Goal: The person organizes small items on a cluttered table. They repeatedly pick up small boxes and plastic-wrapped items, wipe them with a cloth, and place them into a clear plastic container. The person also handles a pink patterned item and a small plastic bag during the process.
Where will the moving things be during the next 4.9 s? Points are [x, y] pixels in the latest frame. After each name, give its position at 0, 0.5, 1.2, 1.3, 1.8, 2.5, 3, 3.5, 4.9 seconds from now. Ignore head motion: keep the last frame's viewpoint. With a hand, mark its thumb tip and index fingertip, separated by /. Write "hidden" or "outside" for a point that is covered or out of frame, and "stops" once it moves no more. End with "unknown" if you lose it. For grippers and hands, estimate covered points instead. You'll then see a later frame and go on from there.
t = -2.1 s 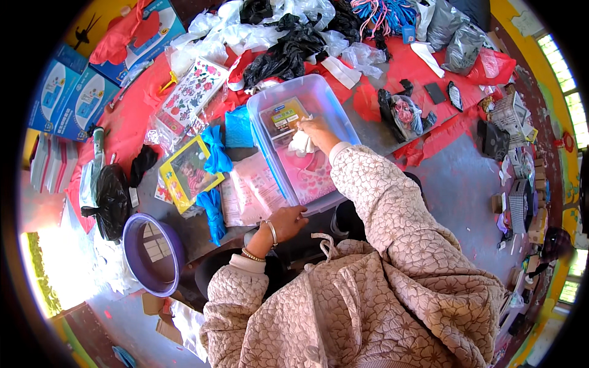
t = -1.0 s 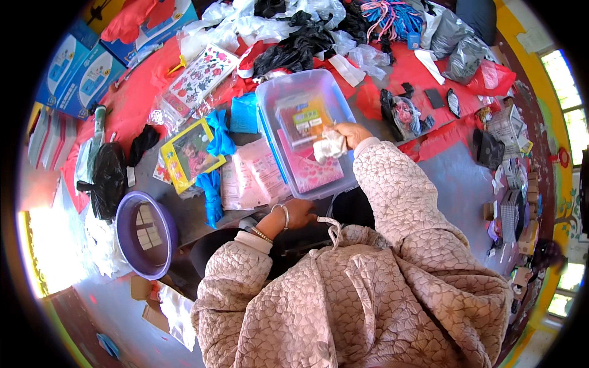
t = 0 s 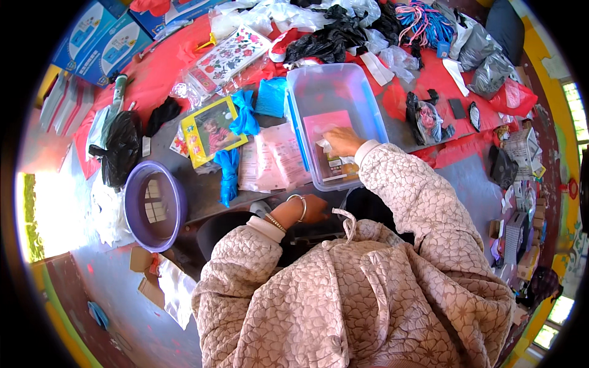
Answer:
stack of clear packs with orange labels: [338, 162] [339, 158] [339, 158] [339, 158] [339, 158] [328, 153] [328, 140] [452, 108] [351, 119]
white wiping cloth: [325, 145] [344, 125] [383, 109] [377, 115] [296, 157] [278, 165] [260, 188] [271, 177] [340, 155]
left hand: [324, 218]/[322, 210] [289, 166]/[280, 175] [278, 163]/[255, 159] [274, 152]/[253, 148] [272, 134]/[281, 138] [266, 149]/[271, 140] [255, 169]/[258, 161] [257, 161]/[264, 157] [319, 148]/[287, 109]
right hand: [331, 153]/[326, 138] [338, 97]/[334, 103] [375, 79]/[372, 84] [361, 86]/[360, 93] [298, 130]/[290, 128] [326, 136]/[329, 133] [323, 128]/[324, 124] [438, 108]/[438, 93] [352, 117]/[349, 101]

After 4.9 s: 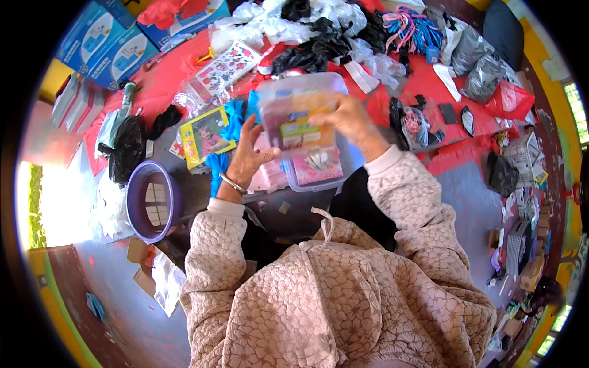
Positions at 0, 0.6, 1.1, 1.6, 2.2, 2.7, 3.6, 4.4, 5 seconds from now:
stack of clear packs with orange labels: [298, 120] [265, 130] [267, 130] [278, 144] [276, 148] [275, 148] [278, 142] [281, 141] [257, 133]
left hand: [281, 149]/[259, 117] [264, 150]/[250, 128] [274, 151]/[243, 120] [250, 149]/[262, 129] [248, 146]/[263, 136] [259, 149]/[263, 138] [272, 151]/[257, 120] [283, 157]/[269, 129] [257, 141]/[243, 135]
right hand: [314, 121]/[313, 106] [288, 104]/[281, 105] [286, 113]/[283, 108] [286, 123]/[285, 121] [287, 133]/[286, 129] [285, 130]/[282, 120] [288, 125]/[288, 125] [277, 128]/[278, 127] [303, 89]/[301, 91]

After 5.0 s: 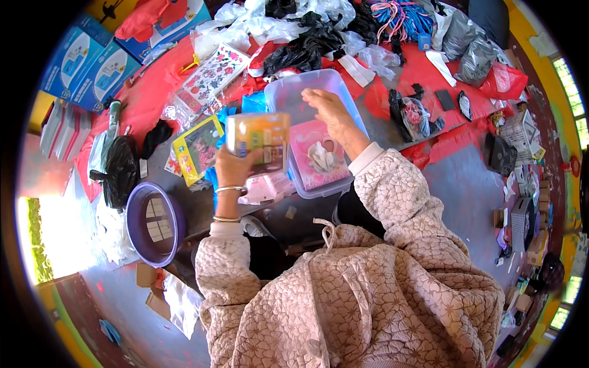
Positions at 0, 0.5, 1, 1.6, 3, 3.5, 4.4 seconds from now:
stack of clear packs with orange labels: [259, 142] [263, 141] [260, 141] [212, 138] [161, 176] [164, 152] [179, 143]
small clear plastic bag: hidden hidden hidden [290, 28] [253, 90] [223, 143] [245, 144]
left hand: [259, 151]/[244, 145] [260, 148]/[258, 143] [259, 154]/[259, 140] [206, 151]/[209, 142] [151, 202]/[161, 170] [161, 176]/[171, 147] [171, 170]/[180, 142]
right hand: [305, 91]/[301, 93] [272, 135]/[267, 129] [268, 135]/[264, 133] [296, 39]/[297, 41] [274, 101]/[262, 86] [254, 189]/[248, 185] [264, 119]/[267, 120]

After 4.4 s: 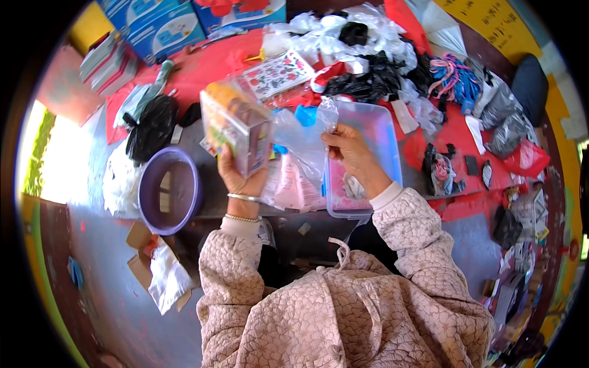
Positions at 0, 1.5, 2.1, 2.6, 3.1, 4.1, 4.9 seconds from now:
stack of clear packs with orange labels: [237, 127] [242, 143] [237, 150] [199, 168] [237, 153] [195, 149] [217, 153]
small clear plastic bag: [299, 152] [317, 172] [321, 148] [296, 155] [290, 165] [255, 179] [270, 177]
left hand: [221, 149]/[237, 126] [230, 153]/[240, 144] [221, 171]/[238, 143] [204, 167]/[224, 154] [222, 175]/[235, 153] [183, 178]/[203, 152] [202, 168]/[218, 156]
right hand: [322, 136]/[323, 138] [328, 156]/[331, 152] [326, 139]/[313, 118] [307, 141]/[305, 131] [304, 134]/[305, 135] [289, 186]/[284, 172] [303, 141]/[309, 152]

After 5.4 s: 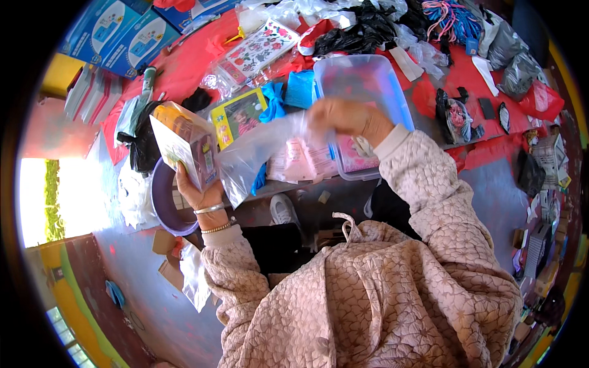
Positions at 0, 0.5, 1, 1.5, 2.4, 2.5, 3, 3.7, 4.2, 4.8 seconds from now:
stack of clear packs with orange labels: [185, 145] [171, 154] [194, 141] [198, 141] [218, 134] [222, 134] [243, 141] [233, 139] [219, 140] [249, 165]
small clear plastic bag: [258, 152] [232, 155] [254, 155] [255, 141] [279, 143] [281, 145] [310, 109] [285, 124] [285, 100] [318, 141]
left hand: [176, 168]/[185, 147] [164, 172]/[175, 149] [183, 163]/[197, 142] [184, 162]/[198, 140] [206, 153]/[217, 137] [205, 153]/[219, 137] [231, 167]/[248, 135] [225, 166]/[247, 132] [211, 161]/[222, 141] [237, 184]/[243, 160]
right hand: [304, 139]/[311, 148] [305, 200]/[304, 201] [280, 122]/[280, 129] [298, 134]/[296, 127] [277, 120]/[289, 122] [278, 115]/[294, 117] [278, 118]/[293, 128] [280, 105]/[298, 117] [332, 67]/[330, 68] [301, 117]/[313, 122]

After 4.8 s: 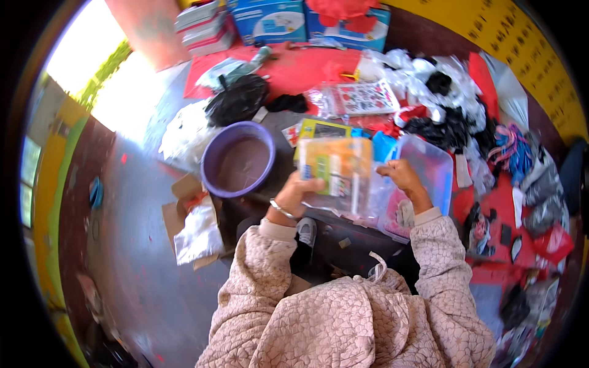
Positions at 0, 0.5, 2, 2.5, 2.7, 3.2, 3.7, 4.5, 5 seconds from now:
stack of clear packs with orange labels: [335, 176] [369, 237] [355, 207] [364, 214] [357, 209] [347, 197] [362, 231] [343, 181] [344, 190]
small clear plastic bag: [379, 191] [359, 180] [357, 152] [350, 162] [356, 160] [362, 157] [353, 169] [346, 143] [362, 146]
left hand: [321, 183]/[329, 170] [353, 241]/[371, 191] [346, 214]/[334, 162] [352, 223]/[347, 169] [344, 217]/[345, 173] [334, 205]/[336, 165] [345, 232]/[359, 193] [337, 185]/[327, 161] [340, 195]/[307, 155]
right hand: [378, 167]/[383, 176] [367, 163]/[365, 164] [365, 156]/[365, 154] [363, 153]/[359, 158] [368, 158]/[370, 155] [373, 163]/[373, 165] [363, 168]/[362, 170] [374, 169]/[375, 162] [370, 165]/[368, 161]

